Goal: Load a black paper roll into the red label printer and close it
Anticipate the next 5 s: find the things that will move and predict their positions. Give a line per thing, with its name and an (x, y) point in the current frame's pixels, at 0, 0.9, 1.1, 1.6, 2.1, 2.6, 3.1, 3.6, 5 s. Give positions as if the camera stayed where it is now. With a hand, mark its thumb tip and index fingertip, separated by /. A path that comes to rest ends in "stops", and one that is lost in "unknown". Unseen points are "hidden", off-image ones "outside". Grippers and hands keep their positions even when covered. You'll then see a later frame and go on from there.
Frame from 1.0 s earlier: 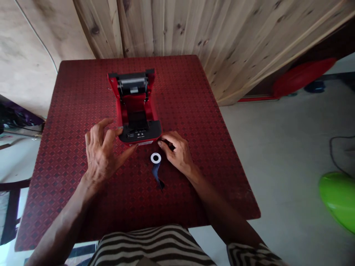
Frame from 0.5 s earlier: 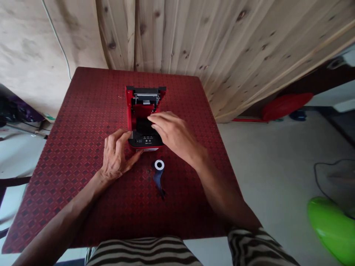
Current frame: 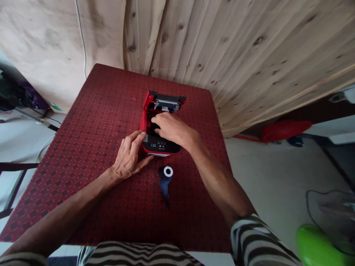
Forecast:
black paper roll with white core: (168, 173) (168, 173) (168, 173) (165, 172) (159, 127) (155, 128) (158, 130) (161, 135) hidden
black paper roll with white core: (155, 126) (193, 147) stops
left hand: (153, 155)/(146, 132) (152, 155)/(146, 131) (153, 156)/(148, 131) (152, 156)/(147, 132) (152, 156)/(147, 132) (152, 155)/(147, 132) (151, 135)/(142, 106) (158, 122)/(161, 111) (147, 153)/(150, 137)
right hand: (156, 128)/(153, 128) (188, 150)/(192, 143) (195, 159)/(201, 151) (168, 174)/(163, 167) (167, 128)/(157, 127) (161, 125)/(156, 129) (165, 140)/(158, 141) (170, 147)/(164, 147) (157, 167)/(155, 170)

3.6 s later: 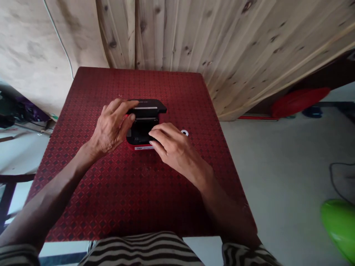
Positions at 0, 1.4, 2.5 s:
left hand: (134, 116)/(139, 105) (135, 148)/(132, 133) (138, 145)/(132, 137)
right hand: (153, 139)/(147, 140) (148, 161)/(148, 164) (148, 161)/(147, 163)

